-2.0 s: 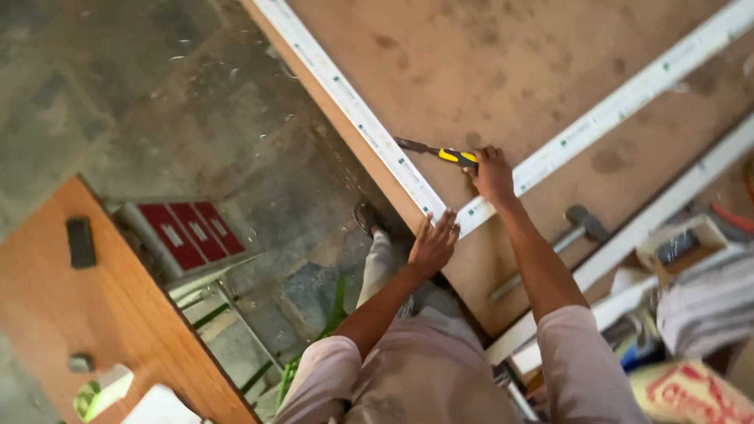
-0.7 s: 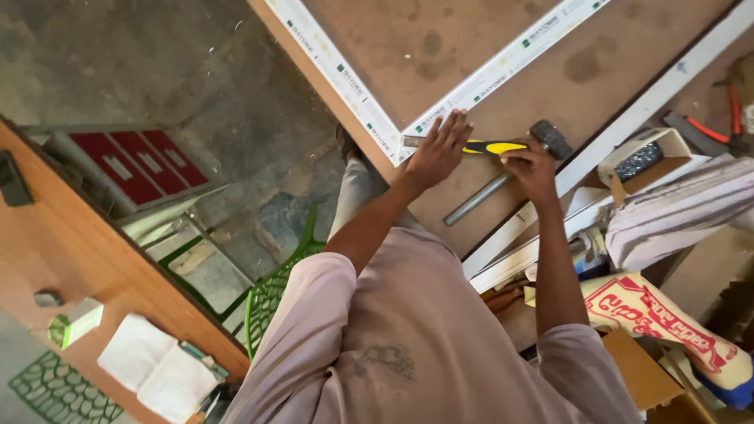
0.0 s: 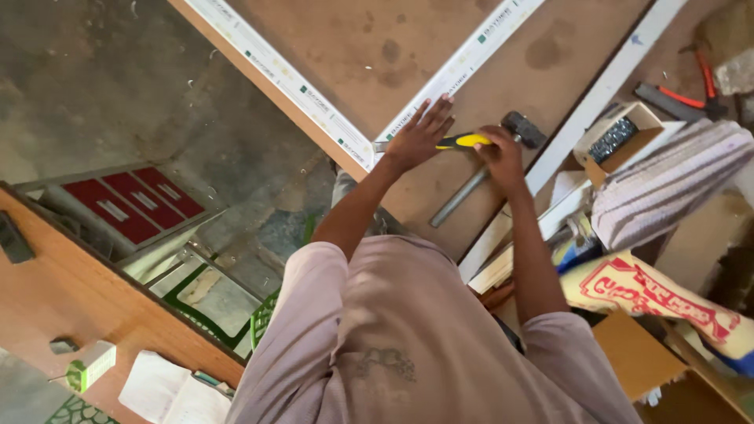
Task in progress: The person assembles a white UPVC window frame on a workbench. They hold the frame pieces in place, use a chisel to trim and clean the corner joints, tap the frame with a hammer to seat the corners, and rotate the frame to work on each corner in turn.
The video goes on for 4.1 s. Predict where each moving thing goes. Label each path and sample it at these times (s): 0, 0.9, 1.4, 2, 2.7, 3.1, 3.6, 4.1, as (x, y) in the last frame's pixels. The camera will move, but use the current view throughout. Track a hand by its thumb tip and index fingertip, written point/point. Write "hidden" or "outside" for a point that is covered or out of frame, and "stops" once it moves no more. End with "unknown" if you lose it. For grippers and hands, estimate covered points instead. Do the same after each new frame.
white UPVC window frame: (379, 147) (359, 154) (351, 152) (346, 155) (346, 160) stops
chisel with black and yellow handle: (445, 143) (436, 147) (423, 150) (402, 151) (404, 161) (405, 164) (397, 173) (397, 176)
metal-handled hammer: (481, 177) (540, 218) (584, 249) (505, 246) (530, 272) (482, 223) (491, 262) (530, 282)
left hand: (447, 141)/(457, 109) (431, 156)/(440, 124) (415, 160)/(428, 128) (413, 156)/(424, 126) (416, 160)/(424, 133) (408, 171)/(421, 140) (413, 178)/(427, 148) (409, 175)/(420, 148)
right hand: (470, 135)/(476, 114) (541, 210)/(528, 213) (595, 251)/(579, 239) (513, 237)/(505, 243) (543, 267)/(531, 268) (490, 214)/(487, 208) (500, 256)/(494, 261) (548, 280)/(531, 281)

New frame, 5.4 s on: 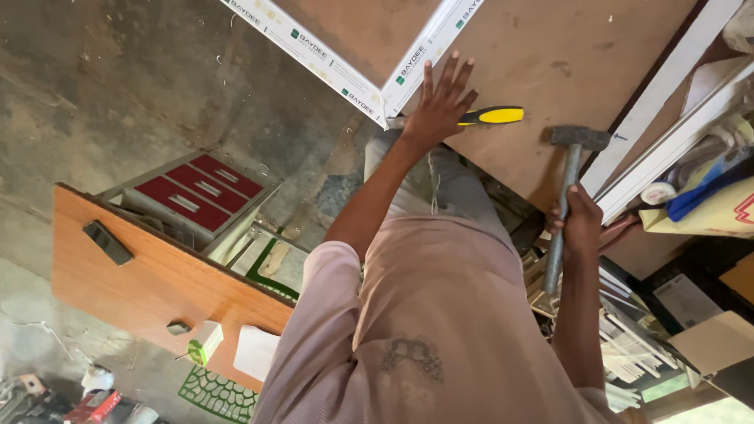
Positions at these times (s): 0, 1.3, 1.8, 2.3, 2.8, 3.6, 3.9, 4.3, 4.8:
white UPVC window frame: (386, 108) (389, 105) (391, 102) (407, 90) (390, 103) (404, 85) (343, 85) outside outside
chisel with black and yellow handle: (462, 118) (514, 121) (558, 61) stops
metal-handled hammer: (568, 194) (595, 159) (565, 145) stops
left hand: (463, 127)/(478, 88) (509, 114)/(524, 98) (398, 119)/(378, 115) (406, 106)/(398, 107) (346, 79)/(355, 85) (245, 150)/(254, 145) (51, 64)/(59, 52) (149, 22)/(176, 20) outside
right hand: (574, 185)/(562, 193) (596, 153)/(591, 146) (498, 140)/(510, 117) (461, 41)/(464, 21) outside (473, 59)/(475, 16) (342, 107)/(355, 64) (219, 31)/outside (194, 19)/outside

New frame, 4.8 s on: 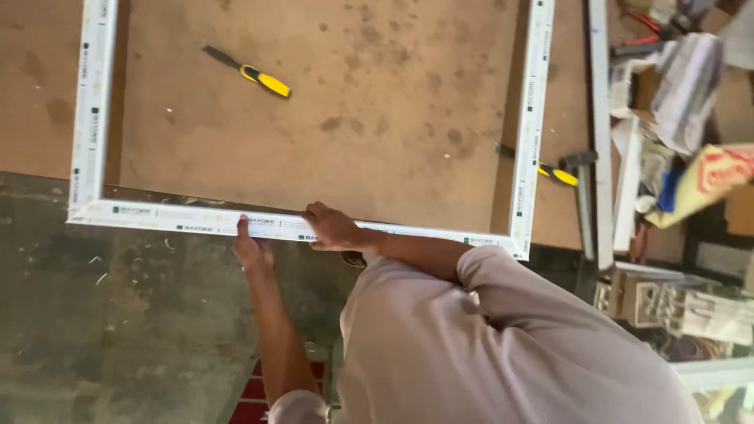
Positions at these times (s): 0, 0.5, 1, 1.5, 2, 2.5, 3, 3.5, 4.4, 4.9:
white UPVC window frame: (295, 228) (250, 193) (121, 161) (127, 149) (126, 157) (121, 159) (115, 160) (115, 162) (125, 156) (124, 155)
chisel with mostly yellow handle: (249, 72) (249, 72) (245, 91) (157, 106) (145, 112) (138, 115) (146, 116) (74, 127) (146, 112) (156, 112)
left hand: (242, 211)/(245, 206) (199, 174)/(166, 182) (94, 67)/(83, 70) (93, 35)/(78, 31) (99, 31)/(78, 35) (96, 33)/(76, 36) (87, 33)/(69, 35) (92, 34)/(69, 30) (88, 41)/(71, 38) (82, 35)/(76, 37)
right hand: (308, 245)/(297, 211) (267, 171)/(265, 167) (265, 105)/(264, 91) (194, 104)/(168, 92) (178, 102)/(160, 96) (171, 102)/(159, 98) (178, 100)/(172, 99) (106, 118)/(99, 114) (178, 93)/(167, 89) (183, 93)/(178, 87)

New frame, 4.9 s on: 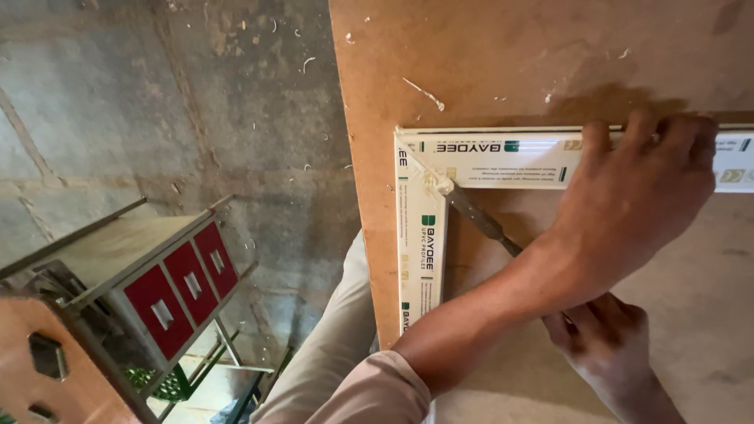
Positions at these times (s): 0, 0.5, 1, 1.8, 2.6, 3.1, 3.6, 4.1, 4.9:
white UPVC window frame: (429, 165) (427, 171) (446, 180) (442, 179) (432, 180) (446, 177) (465, 168) (470, 165) (405, 322)
chisel with mostly yellow handle: (514, 250) (465, 205) (518, 259) (500, 245) (471, 245) (520, 256) (613, 255) (626, 253) (633, 238)
left hand: (686, 165)/(681, 146) (677, 174)/(691, 136) (688, 178)/(696, 147) (691, 195)/(694, 174) (667, 174)/(677, 143) (668, 179)/(678, 153) (465, 165)/(420, 106) (412, 127)/(412, 126) (398, 135)/(387, 111)
right hand: (553, 295)/(565, 305) (504, 258)/(515, 253) (553, 308)/(565, 298) (539, 304)/(551, 279) (508, 285)/(522, 265) (543, 312)/(564, 300) (601, 299)/(630, 274) (608, 290)/(623, 272) (614, 280)/(635, 262)

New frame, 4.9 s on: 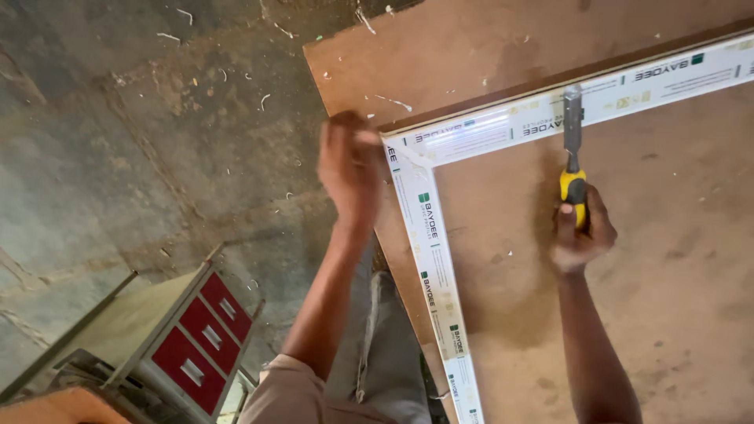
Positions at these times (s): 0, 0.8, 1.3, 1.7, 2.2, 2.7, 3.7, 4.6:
white UPVC window frame: (418, 153) (418, 153) (418, 153) (418, 153) (418, 153) (418, 153) (418, 153) (434, 303)
chisel with mostly yellow handle: (573, 167) (538, 321) (556, 378) stops
left hand: (376, 138)/(363, 122) (343, 114)/(335, 104) (380, 143)/(362, 130) (341, 291)/(331, 276) (386, 327)/(384, 315) (354, 330)/(338, 324) (379, 347)/(375, 345) (483, 298)/(473, 281)
right hand: (569, 202)/(580, 184) (520, 335)/(547, 334) outside outside outside outside outside outside

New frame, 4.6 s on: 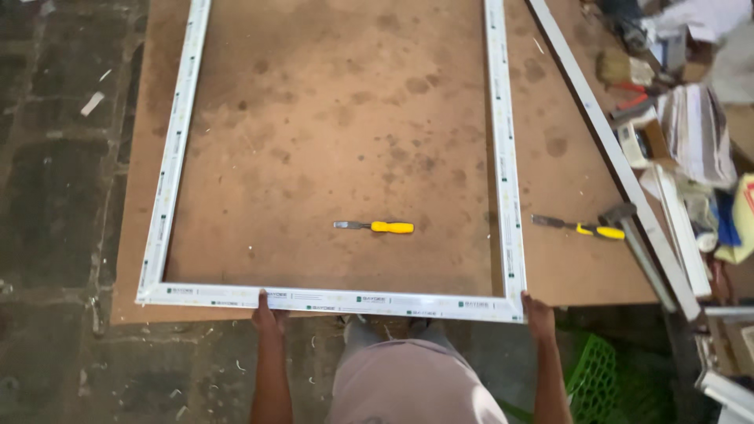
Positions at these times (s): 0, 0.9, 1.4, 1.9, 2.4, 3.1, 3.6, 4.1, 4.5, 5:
white UPVC window frame: (336, 302) (383, 176) (200, 129) (244, 265) (304, 329) (353, 291) (367, 293) (402, 304) (424, 302) (432, 291)
chisel with black and yellow handle: (580, 227) (580, 227) (580, 227) (580, 227) (580, 227) (580, 227) (580, 227) (586, 230) (577, 239) (572, 263)
left hand: (257, 278)/(268, 278) (362, 232)/(339, 186) (135, 8)/outside outside (184, 352)/(188, 325) (273, 275)/(275, 296) (362, 300)/(345, 283) (472, 286)/(451, 276) (521, 292)/(493, 278) (496, 282)/(482, 270)

